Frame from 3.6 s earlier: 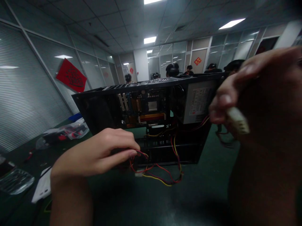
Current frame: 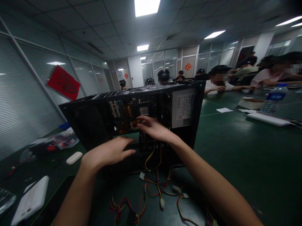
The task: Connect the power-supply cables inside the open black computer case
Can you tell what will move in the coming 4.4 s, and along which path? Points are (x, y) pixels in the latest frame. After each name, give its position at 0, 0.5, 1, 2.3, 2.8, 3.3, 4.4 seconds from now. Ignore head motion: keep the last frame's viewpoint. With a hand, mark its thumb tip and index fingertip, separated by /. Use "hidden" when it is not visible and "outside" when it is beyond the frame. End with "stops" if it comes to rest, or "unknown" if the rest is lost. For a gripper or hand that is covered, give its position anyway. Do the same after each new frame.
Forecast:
thick multicoloured motherboard power cable with black connector: hidden (142, 137) (143, 130) (137, 130) (141, 132) (142, 133) (146, 141)
left hand: (134, 152)/(138, 143) (143, 146)/(146, 148) (142, 146)/(145, 144) (136, 142)/(139, 141) (141, 130)/(141, 130) (136, 127)/(137, 136) (145, 131)/(141, 137)
right hand: (137, 124)/(135, 120) (145, 138)/(141, 136) (145, 130)/(142, 130) (146, 117)/(142, 115) (136, 128)/(135, 124) (147, 132)/(142, 136) (155, 136)/(153, 137)

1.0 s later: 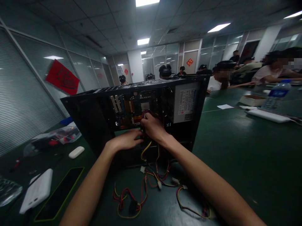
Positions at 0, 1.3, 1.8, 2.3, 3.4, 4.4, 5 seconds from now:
thick multicoloured motherboard power cable with black connector: (144, 126) (138, 125) (143, 127) (145, 127) (147, 136) (147, 131) (148, 133)
left hand: (143, 141)/(146, 139) (137, 136)/(140, 136) (144, 124)/(143, 125) (139, 121)/(139, 130) (146, 126)/(142, 132) (146, 123)/(148, 117) (144, 123)/(145, 119)
right hand: (146, 126)/(143, 126) (148, 111)/(143, 110) (138, 122)/(136, 119) (149, 126)/(144, 130) (156, 131)/(153, 132) (149, 128)/(150, 129) (152, 128)/(153, 127)

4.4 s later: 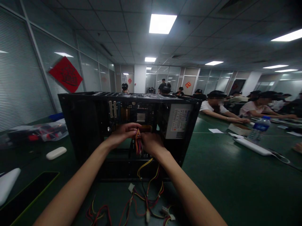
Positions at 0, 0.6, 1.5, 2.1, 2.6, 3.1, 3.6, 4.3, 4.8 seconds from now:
thick multicoloured motherboard power cable with black connector: (139, 142) (139, 145) (137, 147) (136, 147) (142, 148) (138, 144) stops
left hand: (139, 133)/(141, 128) (137, 134)/(139, 129) (135, 138)/(137, 137) (133, 139)/(137, 140) (134, 139)/(136, 140) (137, 137)/(138, 137) (137, 138)/(139, 138) (136, 137)/(137, 137) (134, 140)/(136, 138)
right hand: (140, 140)/(142, 140) (144, 140)/(145, 139) (143, 142)/(145, 143) (142, 143)/(143, 142) (148, 142)/(145, 139) (154, 148)/(156, 144) (156, 146)/(157, 143) (156, 145)/(158, 144) (147, 145)/(143, 146)

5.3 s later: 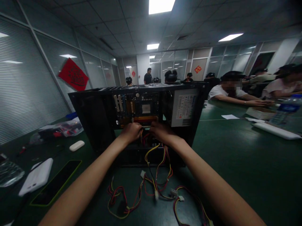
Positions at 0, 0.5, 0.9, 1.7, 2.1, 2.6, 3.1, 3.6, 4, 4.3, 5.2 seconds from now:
left hand: (141, 131)/(140, 131) (140, 130)/(141, 129) (139, 130)/(141, 131) (139, 130)/(142, 130) (140, 130)/(141, 131) (140, 129)/(141, 130) (141, 130)/(140, 130) (141, 129)/(143, 128) (143, 129)/(145, 128) stops

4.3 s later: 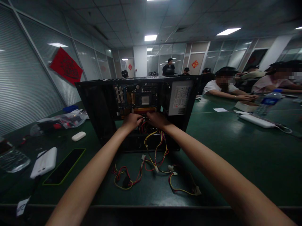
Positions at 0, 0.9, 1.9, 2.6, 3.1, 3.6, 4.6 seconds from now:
thick multicoloured motherboard power cable with black connector: (143, 124) (145, 124) (144, 124) (148, 125) (146, 125) (141, 120) (137, 109)
left hand: (142, 119)/(144, 118) (142, 120)/(143, 120) (143, 121)/(144, 119) (144, 126)/(145, 127) (146, 122)/(146, 126) (141, 114)/(144, 109) (137, 117)/(139, 100)
right hand: (148, 120)/(148, 118) (150, 119)/(151, 120) (145, 119)/(143, 118) (154, 133)/(153, 133) (144, 128)/(148, 132) (143, 105)/(140, 110) (136, 114)/(143, 122)

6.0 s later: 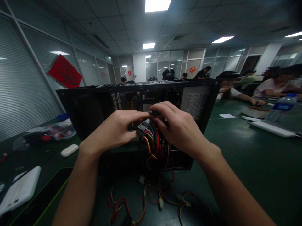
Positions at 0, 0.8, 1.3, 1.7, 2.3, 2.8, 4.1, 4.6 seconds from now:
thick multicoloured motherboard power cable with black connector: (151, 135) (152, 136) (147, 135) (147, 137) (148, 138) (147, 139) (145, 137) (148, 135)
left hand: (144, 130)/(151, 121) (145, 129)/(150, 115) (141, 125)/(145, 117) (142, 128)/(145, 126) (142, 131)/(144, 129) (142, 131)/(144, 130) (142, 130)/(142, 128) (151, 141)/(142, 146)
right hand: (156, 119)/(148, 112) (151, 126)/(142, 123) (149, 124)/(142, 121) (157, 130)/(154, 131) (155, 132)/(153, 132) (153, 133)/(152, 132) (152, 133)/(149, 132) (153, 132)/(150, 130)

